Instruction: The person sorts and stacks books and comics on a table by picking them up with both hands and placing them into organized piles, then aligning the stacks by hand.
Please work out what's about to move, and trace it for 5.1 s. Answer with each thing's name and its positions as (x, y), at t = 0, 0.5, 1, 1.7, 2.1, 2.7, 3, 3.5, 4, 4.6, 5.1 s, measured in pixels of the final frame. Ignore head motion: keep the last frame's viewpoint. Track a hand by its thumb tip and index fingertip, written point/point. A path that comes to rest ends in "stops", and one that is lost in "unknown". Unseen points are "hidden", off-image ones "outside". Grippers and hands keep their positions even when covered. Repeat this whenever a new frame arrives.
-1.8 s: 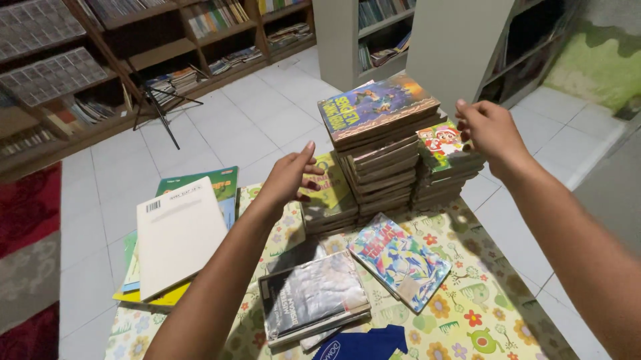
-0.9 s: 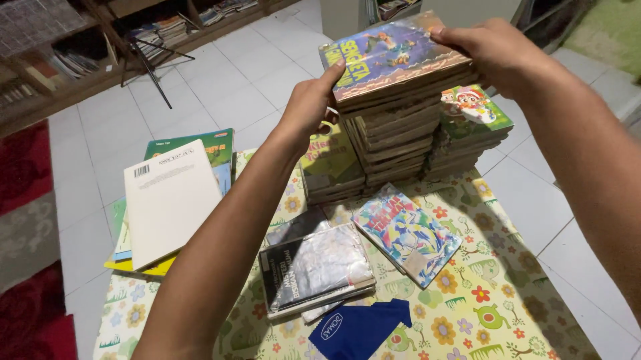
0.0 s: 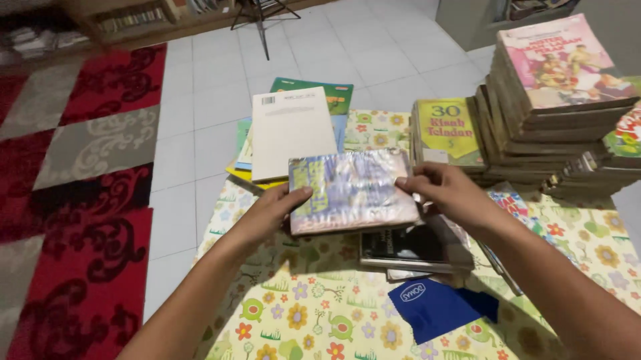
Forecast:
bunch of books with blue Sengketa cover: (353, 191) (280, 245) (271, 243) (253, 221) stops
bunch of books with black Misteri Bisikan Mumi cover: (415, 243) (415, 243) (415, 243) (408, 232) (406, 234) (428, 215) (435, 205) (446, 212) (531, 137) (554, 41) (550, 49)
left hand: (311, 193)/(311, 203) (248, 248)/(241, 260) (242, 236)/(216, 254) (356, 223)/(343, 211) (375, 233)/(358, 200) (399, 190)/(388, 163) (418, 202)/(404, 170) (426, 226)/(413, 212) (493, 158)/(479, 136) (524, 45)/(504, 64) (518, 52)/(497, 65)
right hand: (403, 183)/(406, 181) (316, 245)/(328, 236) (327, 240)/(327, 239) (454, 210)/(450, 207) (431, 232)/(432, 200) (445, 218)/(443, 205) (451, 214)/(450, 196) (460, 232)/(462, 209) (569, 145)/(559, 137) (576, 32)/(579, 52) (567, 42)/(577, 59)

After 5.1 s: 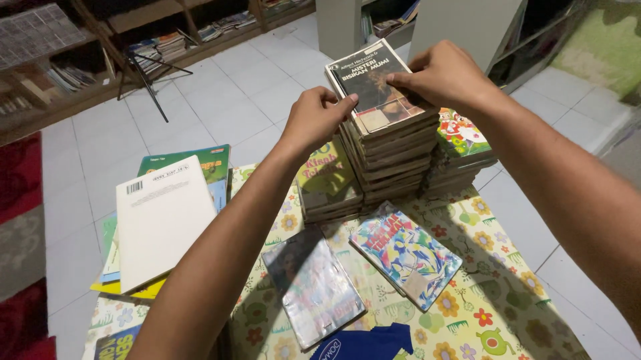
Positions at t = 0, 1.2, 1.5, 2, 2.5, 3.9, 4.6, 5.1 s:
bunch of books with glossy cover showing a woman: (314, 287) (314, 287) (314, 287) (314, 287) (314, 287) (314, 287) (309, 279) (319, 262)
left hand: (352, 98)/(342, 111) (346, 89)/(358, 95) (340, 86)/(363, 97) (352, 85)/(357, 100) (330, 147)/(336, 141) (289, 288)/(269, 274) (265, 305)/(269, 284) (280, 319)/(266, 272)
right hand: (390, 80)/(405, 91) (418, 69)/(393, 93) (416, 69)/(390, 101) (416, 72)/(400, 97) (465, 117)/(451, 120) (327, 280)/(333, 262) (326, 287)/(326, 276) (342, 290)/(349, 265)

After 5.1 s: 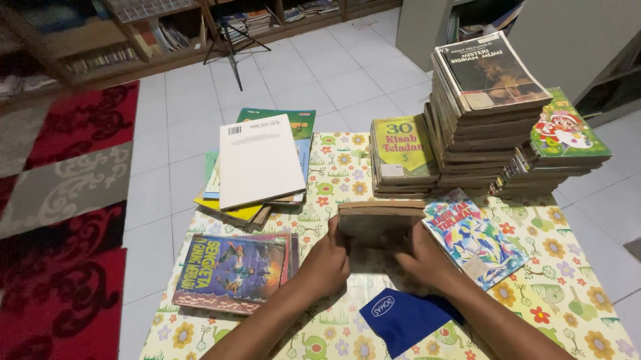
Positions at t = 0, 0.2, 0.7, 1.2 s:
bunch of books with glossy cover showing a woman: (380, 223) (377, 220) (359, 233) (359, 244)
left hand: (343, 255)/(339, 213) (343, 247)/(339, 218) (346, 254)/(331, 233) (343, 260)/(326, 244)
right hand: (395, 253)/(405, 233) (396, 247)/(403, 226) (380, 248)/(379, 215) (374, 255)/(382, 231)

